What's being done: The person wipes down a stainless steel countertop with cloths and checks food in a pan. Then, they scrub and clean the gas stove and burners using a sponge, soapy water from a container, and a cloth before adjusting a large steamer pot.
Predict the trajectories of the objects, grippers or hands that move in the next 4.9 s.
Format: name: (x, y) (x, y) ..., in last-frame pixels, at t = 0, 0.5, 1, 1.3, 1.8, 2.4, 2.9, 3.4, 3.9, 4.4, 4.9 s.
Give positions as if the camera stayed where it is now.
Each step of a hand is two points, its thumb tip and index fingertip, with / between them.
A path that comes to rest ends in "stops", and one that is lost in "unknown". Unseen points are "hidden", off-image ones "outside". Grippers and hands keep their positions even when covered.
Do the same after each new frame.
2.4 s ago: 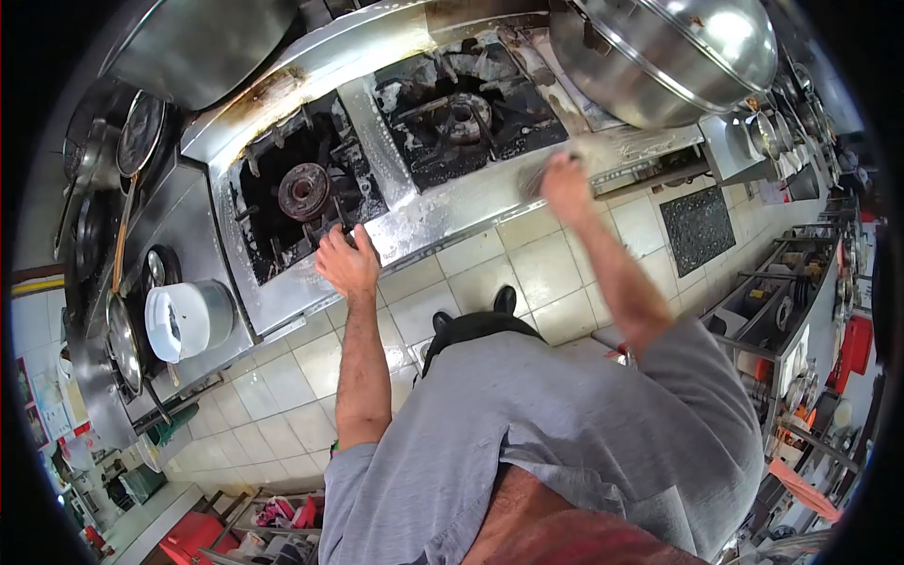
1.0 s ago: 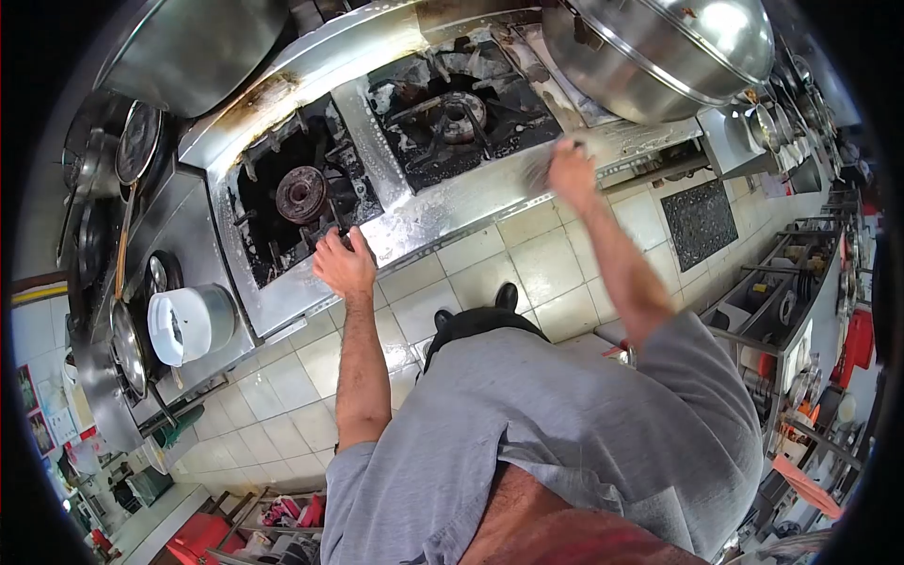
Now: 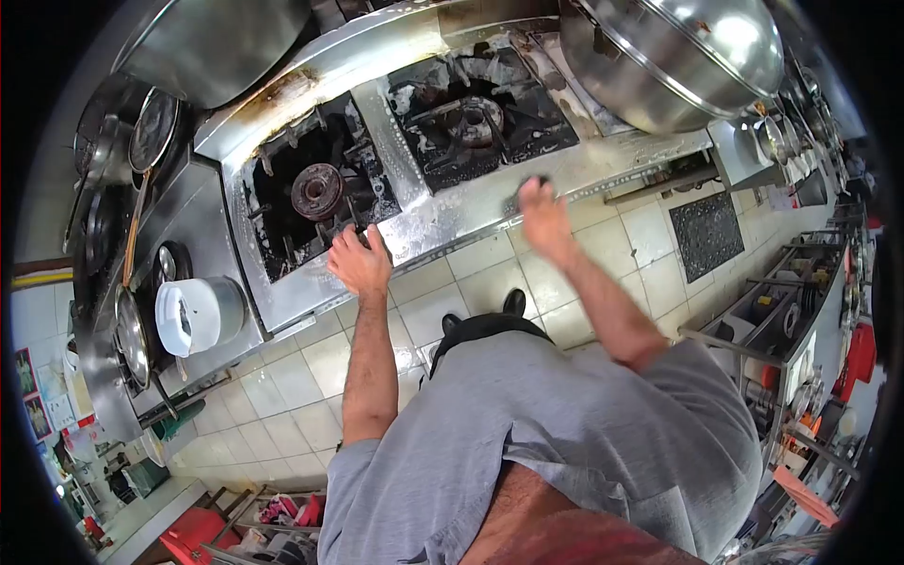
dark scouring pad: (537, 184) (571, 149) (539, 182) (538, 187) (596, 156) (431, 213) (479, 192) (568, 162) (621, 156) (592, 161) (471, 205)
right hand: (538, 195)/(537, 174) (558, 167)/(560, 151) (535, 203)/(535, 182) (538, 196)/(540, 174) (575, 174)/(582, 158) (444, 246)/(427, 220) (483, 221)/(476, 191) (558, 187)/(561, 155) (604, 178)/(609, 149) (593, 189)/(584, 157) (484, 228)/(467, 203)

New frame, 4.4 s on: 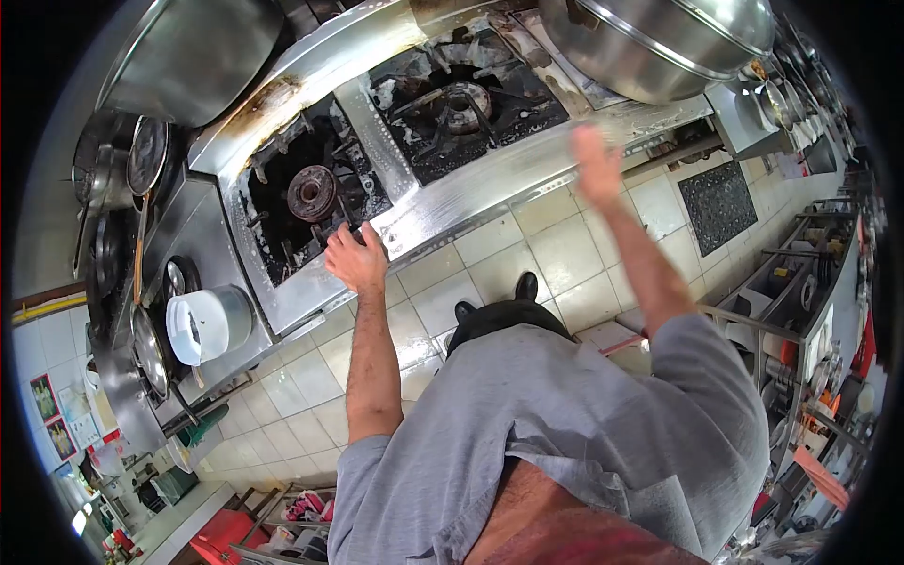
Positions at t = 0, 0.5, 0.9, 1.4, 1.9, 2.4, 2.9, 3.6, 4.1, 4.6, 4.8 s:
dark scouring pad: (585, 137) (461, 193) (595, 122) (692, 106) (636, 122) (560, 142) (606, 131) (587, 158) (592, 157) (600, 153) (685, 114)
right hand: (588, 166)/(576, 134) (477, 215)/(456, 192) (599, 148)/(592, 118) (684, 122)/(690, 97) (653, 150)/(653, 116) (588, 162)/(568, 133) (619, 151)/(615, 118) (592, 176)/(581, 156) (600, 136)/(628, 147) (602, 139)/(631, 149) (689, 101)/(705, 114)

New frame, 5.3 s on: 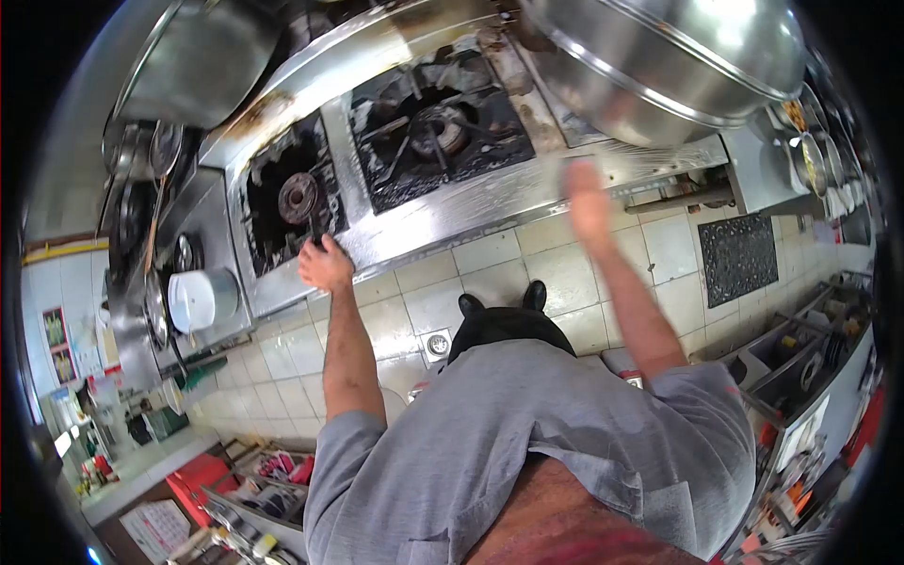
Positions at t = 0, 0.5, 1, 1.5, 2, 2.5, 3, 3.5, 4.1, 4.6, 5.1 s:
dark scouring pad: (575, 174) (606, 166) (366, 233) (337, 190) (340, 125) (328, 116) (336, 159) (328, 149) (240, 281) (235, 276) (306, 271)
left hand: (325, 237)/(309, 240) (351, 271)/(336, 258) (257, 291)/(254, 286) (249, 274)/(239, 274) (249, 275)/(241, 276) (248, 274)/(241, 275) (251, 275)/(242, 274) (252, 275)/(241, 271) (238, 323)/(232, 315) (206, 335)/(193, 334) (205, 314)/(199, 315)
right hand: (571, 187)/(573, 169) (608, 164)/(609, 155) (365, 240)/(358, 231) (343, 201)/(333, 192) (345, 132)/(332, 125) (337, 120)/(320, 120) (342, 165)/(331, 162) (337, 153)/(323, 145) (245, 292)/(240, 285) (240, 285)/(230, 277) (301, 294)/(301, 267)

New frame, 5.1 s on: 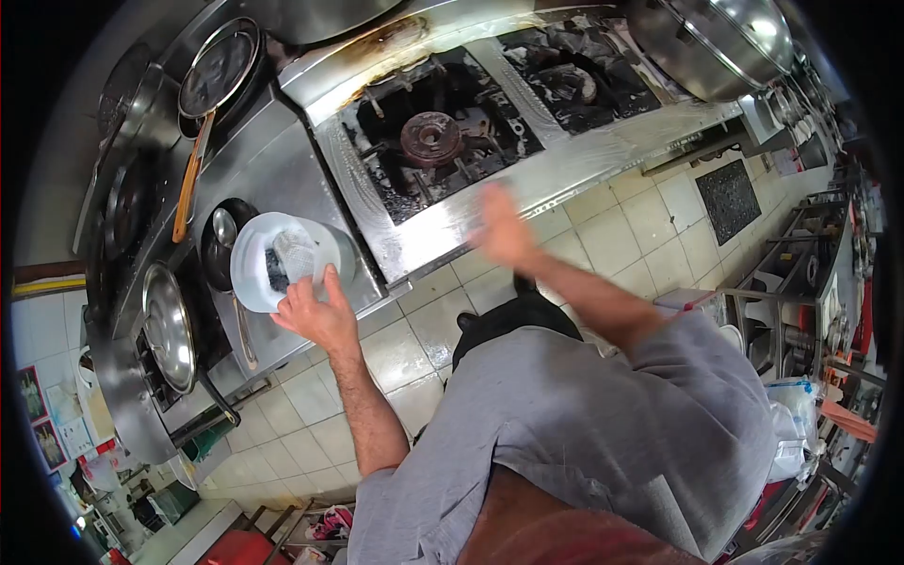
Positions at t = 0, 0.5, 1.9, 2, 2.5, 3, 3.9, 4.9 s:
dark scouring pad: (493, 198) (609, 152) (474, 210) (469, 214) (404, 237) (421, 231) (523, 98) (716, 110)
left hand: (332, 270)/(315, 277) (415, 265)/(395, 258) (373, 239)/(357, 243) (374, 242)/(359, 244) (369, 243)/(355, 244) (374, 244)/(361, 245) (383, 235)/(363, 239) (725, 71)/(726, 42)
right hand: (476, 233)/(486, 193) (605, 168)/(603, 142) (496, 212)/(475, 216) (497, 217)/(473, 221) (425, 240)/(410, 245) (447, 237)/(423, 241) (532, 113)/(516, 101) (717, 128)/(712, 108)

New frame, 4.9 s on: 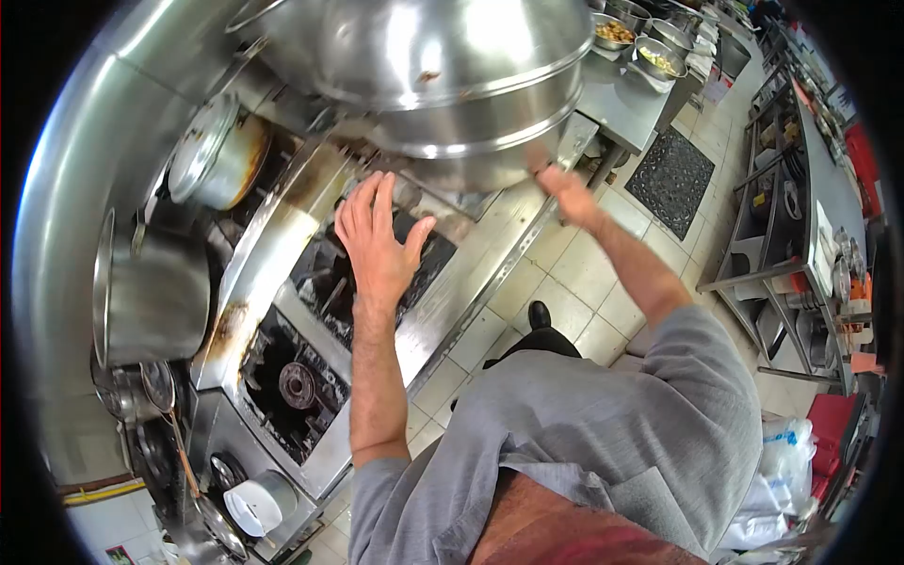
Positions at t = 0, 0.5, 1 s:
dark scouring pad: (544, 172) (589, 153) (574, 107)
left hand: (429, 219)/(392, 179) (409, 168)/(389, 148) (409, 151)/(379, 160)
right hand: (556, 197)/(537, 175) (593, 162)/(590, 149) (575, 111)/(578, 97)

